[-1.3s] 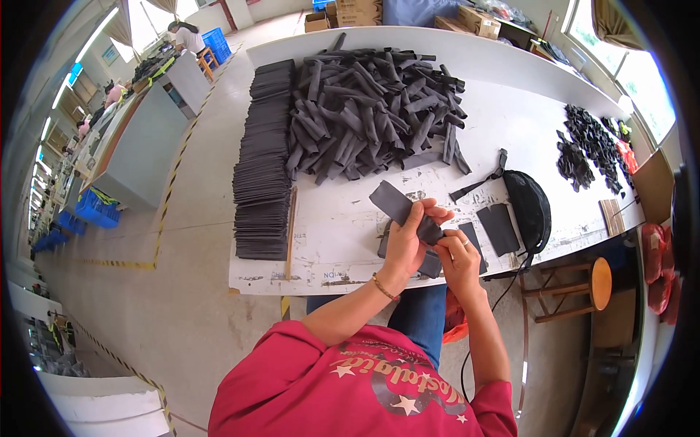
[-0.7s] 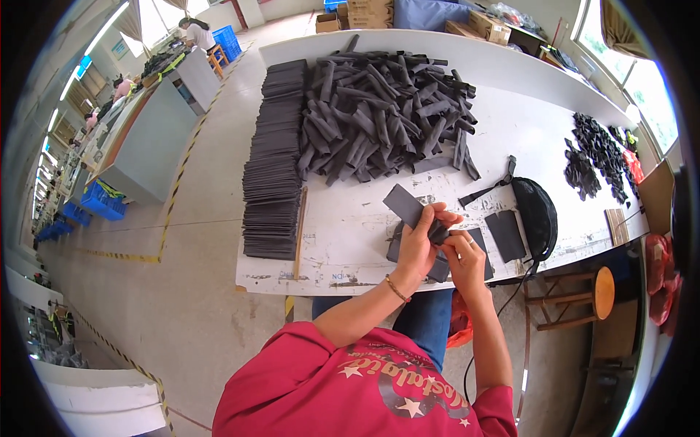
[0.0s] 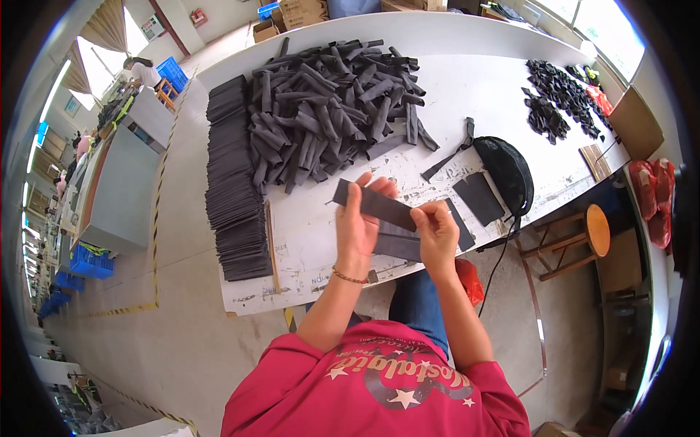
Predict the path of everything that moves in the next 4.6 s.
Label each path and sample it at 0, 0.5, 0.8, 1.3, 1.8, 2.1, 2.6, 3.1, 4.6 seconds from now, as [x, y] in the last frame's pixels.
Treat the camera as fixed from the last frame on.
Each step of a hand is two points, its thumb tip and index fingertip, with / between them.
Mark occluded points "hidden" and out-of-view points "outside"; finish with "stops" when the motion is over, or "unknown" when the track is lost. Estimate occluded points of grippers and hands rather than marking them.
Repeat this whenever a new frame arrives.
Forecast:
dark gray fabric sleeve: [377, 205] [398, 211] [400, 220] stops
dark gray fabric sleeve: hidden hidden hidden [277, 143] [296, 160] [313, 166] [358, 186] [361, 188] [369, 194]
flat black insert strip: [460, 227] [460, 227] [460, 227] [446, 203] [446, 217] [452, 203] [419, 218] [416, 226] [396, 221]
left hand: [356, 184]/[373, 177] [321, 184]/[332, 180] [278, 156]/[281, 153] [301, 147]/[300, 148] [292, 160]/[294, 161] [313, 168]/[314, 167] [363, 185]/[368, 183] [368, 186]/[373, 184] [375, 194]/[377, 182]
right hand: [412, 209]/[413, 213] [432, 210]/[432, 214] [432, 218]/[433, 222] [452, 229]/[458, 219] [462, 227]/[464, 220] [461, 214]/[466, 210] [417, 230]/[428, 221] [415, 240]/[427, 209] [420, 224]/[418, 211]

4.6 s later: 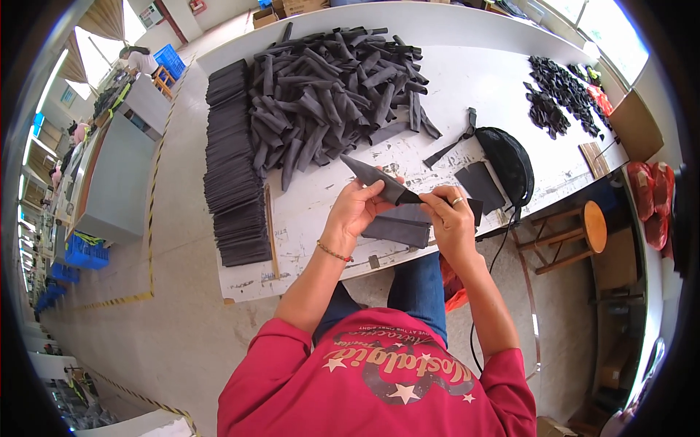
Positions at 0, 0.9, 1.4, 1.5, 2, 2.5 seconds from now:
dark gray fabric sleeve: [374, 179] [357, 183] [364, 194] [370, 197] [367, 194] [360, 191]
flat black insert strip: [416, 199] [395, 209] hidden hidden hidden hidden
left hand: [381, 179]/[382, 168] [383, 183]/[398, 179] [384, 185]/[399, 181] [376, 178]/[392, 173] [381, 183]/[396, 175] [367, 176]/[385, 166]
right hand: [425, 210]/[424, 197] [399, 221]/[404, 202] [408, 226]/[412, 214] [413, 225]/[417, 214] [406, 217]/[409, 213] [399, 209]/[404, 207]

